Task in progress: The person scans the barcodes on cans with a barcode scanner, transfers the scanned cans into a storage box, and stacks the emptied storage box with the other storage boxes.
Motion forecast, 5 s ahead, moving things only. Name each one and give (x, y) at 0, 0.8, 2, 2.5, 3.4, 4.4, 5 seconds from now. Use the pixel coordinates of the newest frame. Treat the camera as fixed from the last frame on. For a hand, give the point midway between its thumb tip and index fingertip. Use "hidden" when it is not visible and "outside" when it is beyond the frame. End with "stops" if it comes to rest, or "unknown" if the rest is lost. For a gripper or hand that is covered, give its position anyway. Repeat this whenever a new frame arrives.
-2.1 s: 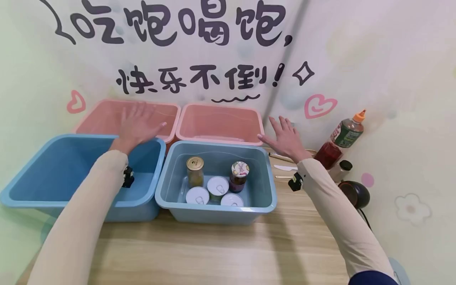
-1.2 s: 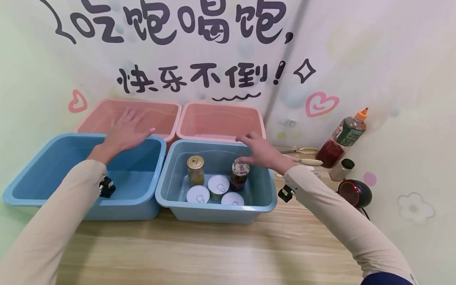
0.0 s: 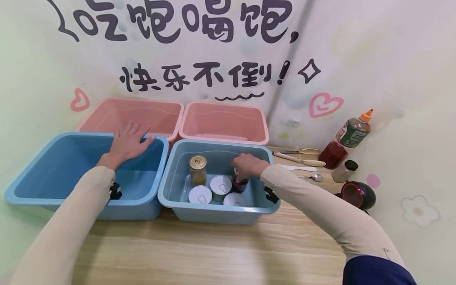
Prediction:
sauce jar with pink label and patterned lid: (240, 179) (241, 178) (286, 144) (306, 155) (329, 183) (339, 187) (336, 188)
right hand: (234, 176) (240, 172) (286, 134) (308, 145) (332, 178) (343, 184) (341, 183)

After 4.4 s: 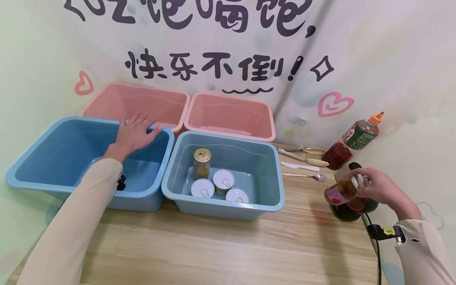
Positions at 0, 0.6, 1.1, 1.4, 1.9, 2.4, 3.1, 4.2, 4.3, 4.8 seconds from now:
sauce jar with pink label and patterned lid: (346, 189) (343, 190) (341, 188) (339, 183) (329, 169) (315, 148) (279, 117) (202, 102) (196, 102) (172, 103)
right hand: (351, 186) (348, 185) (345, 182) (341, 174) (331, 159) (314, 136) (276, 105) (195, 88) (188, 86) (164, 88)

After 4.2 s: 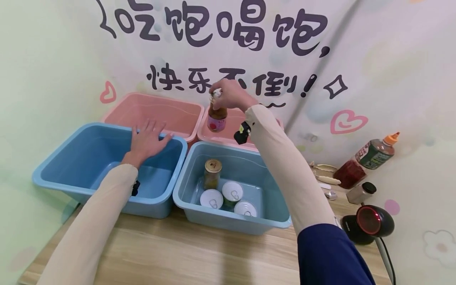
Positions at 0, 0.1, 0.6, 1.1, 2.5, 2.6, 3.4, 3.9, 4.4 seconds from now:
sauce jar with pink label and patterned lid: (217, 113) (211, 113) (189, 113) (182, 124) (178, 133) stops
right hand: (211, 100) (205, 99) (183, 99) (173, 113) (173, 130) (173, 132) (173, 131) (173, 133) (174, 136)

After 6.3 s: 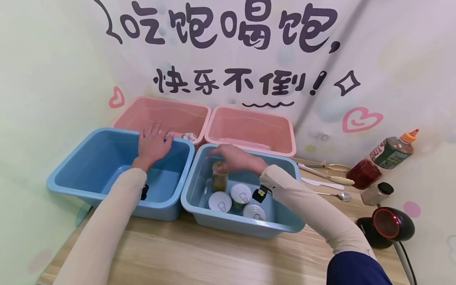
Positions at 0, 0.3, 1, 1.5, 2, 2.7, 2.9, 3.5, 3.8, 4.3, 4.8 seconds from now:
gold-lidded bottle of yellow contents: (219, 177) (219, 177) (219, 178) (219, 178) (220, 177) (227, 171) (235, 166) (263, 159) (282, 158) (311, 161) (336, 176)
right hand: (210, 164) (213, 173) (214, 176) (212, 175) (212, 173) (222, 164) (231, 159) (260, 151) (281, 148) (312, 148) (338, 161)

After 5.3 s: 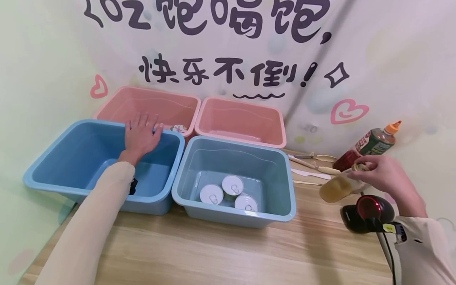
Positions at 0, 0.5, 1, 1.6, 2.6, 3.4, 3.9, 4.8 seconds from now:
gold-lidded bottle of yellow contents: (345, 183) (354, 197) (357, 200) (359, 200) (359, 200) (349, 172) (321, 143) (247, 107)
right hand: (349, 169) (364, 182) (371, 187) (374, 189) (369, 191) (356, 157) (322, 126) (243, 90)

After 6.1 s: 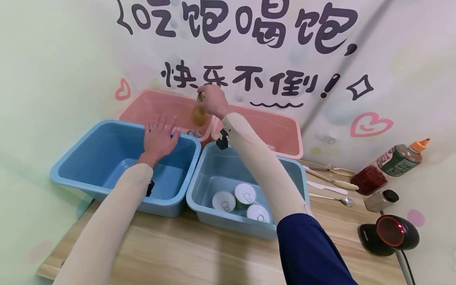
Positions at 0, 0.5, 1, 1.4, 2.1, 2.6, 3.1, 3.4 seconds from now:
gold-lidded bottle of yellow contents: (201, 111) (200, 116) (199, 120) (199, 122) stops
right hand: (197, 98) (194, 109) (192, 115) (193, 120) (192, 123) (190, 124) (191, 122) (193, 118)

